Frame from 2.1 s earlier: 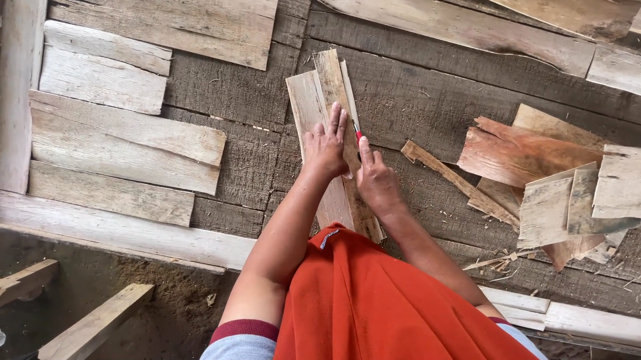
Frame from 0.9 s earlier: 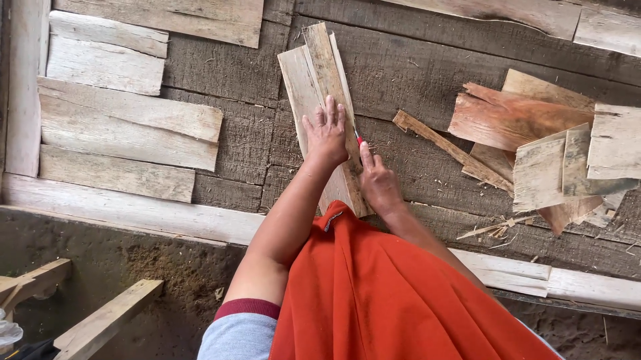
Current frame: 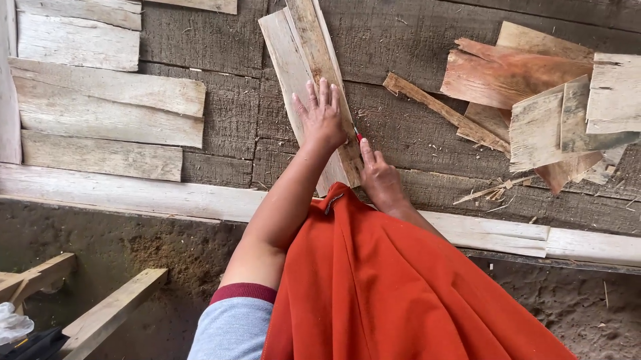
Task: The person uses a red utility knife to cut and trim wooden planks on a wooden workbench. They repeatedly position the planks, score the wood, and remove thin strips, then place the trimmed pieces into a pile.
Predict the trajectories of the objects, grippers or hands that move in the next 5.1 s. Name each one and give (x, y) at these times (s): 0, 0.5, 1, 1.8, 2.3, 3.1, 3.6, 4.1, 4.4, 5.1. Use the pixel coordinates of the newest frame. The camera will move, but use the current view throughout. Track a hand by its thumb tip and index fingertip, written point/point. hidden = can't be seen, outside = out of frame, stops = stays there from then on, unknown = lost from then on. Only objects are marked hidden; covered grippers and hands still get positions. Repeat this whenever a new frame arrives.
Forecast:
red utility knife: (360, 138) (363, 144) (369, 167) (374, 186) (389, 200) (352, 98) (357, 72) (348, 74) (345, 79) (360, 57)
narrow stained wooden slat: (327, 85) (327, 85) (327, 85) (327, 85) (327, 85) (327, 85) (331, 88) (329, 85) (332, 85) (379, 57)
thin pale wood sliver: (340, 80) (340, 80) (340, 80) (340, 80) (340, 80) (340, 80) (353, 84) stops
left hand: (335, 136)/(332, 89) (344, 157)/(339, 106) (341, 155)/(336, 107) (339, 151)/(340, 105) (330, 149)/(337, 106) (336, 147)/(333, 115) (332, 127)/(326, 103) (314, 109)/(309, 85) (318, 107)/(313, 77) (329, 97)/(325, 62)
right hand: (372, 168)/(366, 139) (374, 173)/(369, 145) (379, 197)/(374, 169) (389, 214)/(379, 189) (394, 228)/(390, 199) (343, 115)/(355, 104) (343, 97)/(350, 93) (345, 93)/(355, 84) (337, 105)/(347, 95) (353, 77)/(371, 57)

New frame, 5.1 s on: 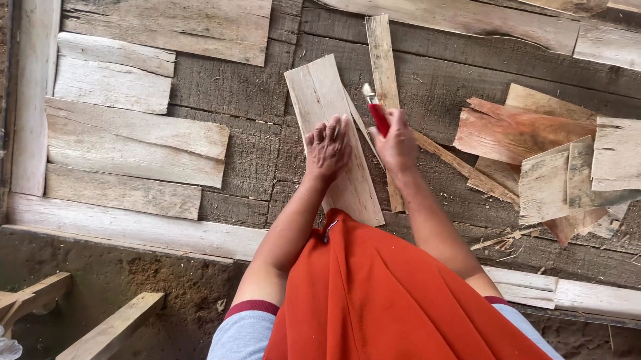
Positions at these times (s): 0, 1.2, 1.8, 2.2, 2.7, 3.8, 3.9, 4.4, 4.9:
red utility knife: (379, 116) (365, 133) (382, 146) (399, 153) (437, 153) (466, 174) (470, 176) (551, 153) (417, 166)
wide pale veneer plank: (335, 143) (335, 143) (339, 147) (349, 155) (364, 155) (358, 157) (358, 157) (358, 157) (364, 159)
narrow stained wooden slat: (388, 108) (388, 108) (388, 108) (388, 108) (388, 108) (374, 142) (378, 137) (351, 113) (369, 125)
thin pale wood sliver: (367, 138) (367, 130) (461, 103) (453, 103) (457, 112) (453, 127) (456, 126) (514, 106) (500, 96)
left hand: (346, 148)/(344, 118) (343, 144)/(339, 121) (325, 151)/(300, 123) (333, 178)/(315, 154) (362, 198)/(346, 182) (414, 177)/(387, 165) (410, 176)/(387, 166) (400, 160)/(394, 157) (356, 179)/(334, 165)
right hand: (371, 133)/(389, 117) (369, 153)/(375, 142) (377, 164)/(390, 157) (402, 171)/(410, 164) (420, 171)/(432, 170) (441, 203)/(449, 193) (448, 205)/(455, 199) (528, 159)/(547, 156) (397, 194)/(421, 175)

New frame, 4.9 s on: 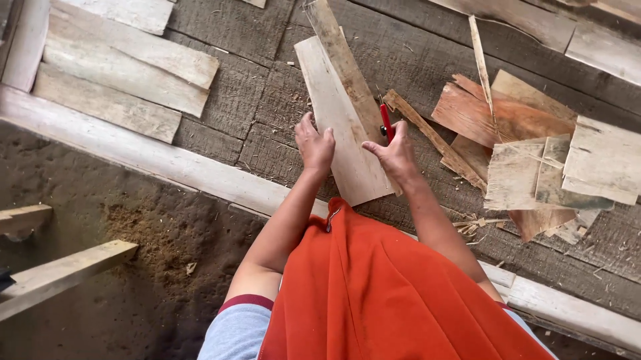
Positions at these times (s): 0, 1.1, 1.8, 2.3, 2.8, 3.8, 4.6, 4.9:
red utility knife: (387, 121) (360, 126) (290, 156) (285, 149) (283, 151) (282, 150) (285, 150) (289, 154)
wide pale veneer plank: (345, 122) (310, 132) (269, 169) (268, 165) stops
narrow stained wooden slat: (353, 85) (335, 100) (254, 128) (259, 122) (254, 118) stops
left hand: (329, 131)/(310, 113) (304, 158)/(300, 152) (254, 200)/(221, 196) (257, 172)/(239, 158) (251, 160)/(229, 142) (249, 157)/(226, 140) (226, 165)/(216, 145) (226, 161)/(214, 146)
right hand: (362, 145)/(389, 132) (345, 154)/(359, 145) (296, 177)/(301, 163) (290, 177)/(297, 163) (288, 174)/(293, 160) (286, 171)/(291, 156) (287, 170)/(293, 156) (294, 168)/(298, 155)

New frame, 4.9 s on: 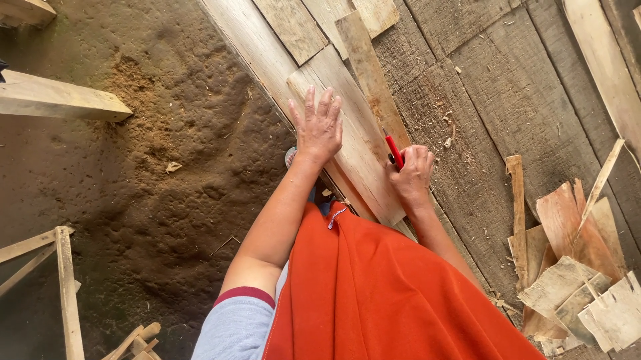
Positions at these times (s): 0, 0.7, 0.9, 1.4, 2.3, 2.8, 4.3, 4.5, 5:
red utility knife: (394, 151) (399, 158) (400, 158) (416, 156) (380, 168) (379, 164) (317, 88) (316, 87) (322, 95)
narrow stained wooden slat: (380, 96) (385, 105) (385, 104) (412, 95) (441, 133) stops
left hand: (340, 122)/(339, 100) (342, 123)/(340, 103) (342, 124)/(339, 103) (349, 135)/(330, 99) (346, 133)/(331, 100) (346, 139)/(331, 103) (337, 142)/(317, 97) (331, 137)/(317, 98) (332, 136)/(318, 99)
right hand: (387, 166)/(402, 159) (391, 173)/(405, 168) (392, 173)/(406, 168) (406, 167)/(417, 170) (374, 182)/(386, 176) (373, 186)/(388, 177) (325, 111)/(320, 79) (327, 110)/(320, 80) (332, 121)/(325, 88)

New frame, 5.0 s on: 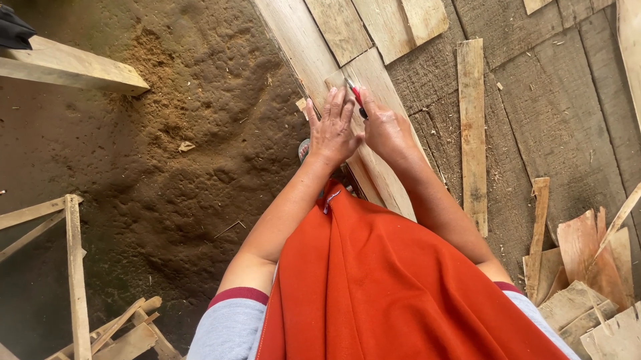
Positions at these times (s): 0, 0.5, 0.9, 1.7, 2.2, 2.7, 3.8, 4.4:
red utility knife: (358, 97) (363, 110) (395, 124) (420, 174) (449, 209) (436, 243) stops
left hand: (362, 138)/(353, 100) (365, 138)/(351, 100) (366, 137)/(353, 101) (394, 180)/(400, 154) (411, 201)/(408, 165) (418, 206)/(409, 160) (414, 205)/(407, 160) (412, 204)/(407, 161)
right hand: (365, 124)/(362, 90) (366, 135)/(367, 105) (393, 144)/(397, 112) (404, 197)/(420, 163) (438, 221)/(453, 196) (431, 257)/(440, 236) (437, 260)/(440, 239) (440, 264)/(440, 240)

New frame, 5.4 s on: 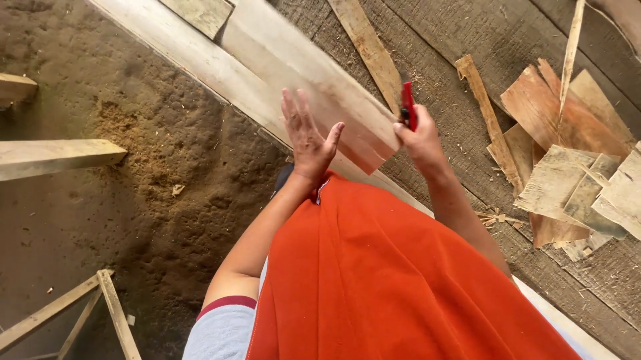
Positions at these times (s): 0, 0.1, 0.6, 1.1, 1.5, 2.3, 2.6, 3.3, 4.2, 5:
red utility knife: (408, 105) (431, 103) (438, 110) (415, 109) (465, 122) (462, 101) (441, 103) (472, 107) (493, 120) (420, 113)
wide pale veneer plank: (314, 85) (340, 60) (400, 36) outside outside (418, 40) (418, 39) (422, 33) outside (409, 40)
narrow stained wooden slat: (369, 48) (369, 48) (369, 48) (363, 22) (440, 57) (467, 6) (450, 0) outside outside (417, 11)
left hand: (343, 121)/(300, 88) (352, 124)/(298, 93) (384, 124)/(379, 120) (383, 85)/(376, 83) (389, 83)/(382, 82) (391, 76)/(378, 85) (400, 21)/outside (408, 46)/(438, 41) outside outside
right hand: (395, 125)/(402, 114) (409, 121)/(418, 111) (411, 127)/(424, 120) (405, 130)/(422, 116) (447, 133)/(458, 135) (435, 114)/(439, 115) (424, 111)/(433, 102) (453, 96)/(469, 92) (469, 106)/(483, 99) (406, 116)/(414, 109)

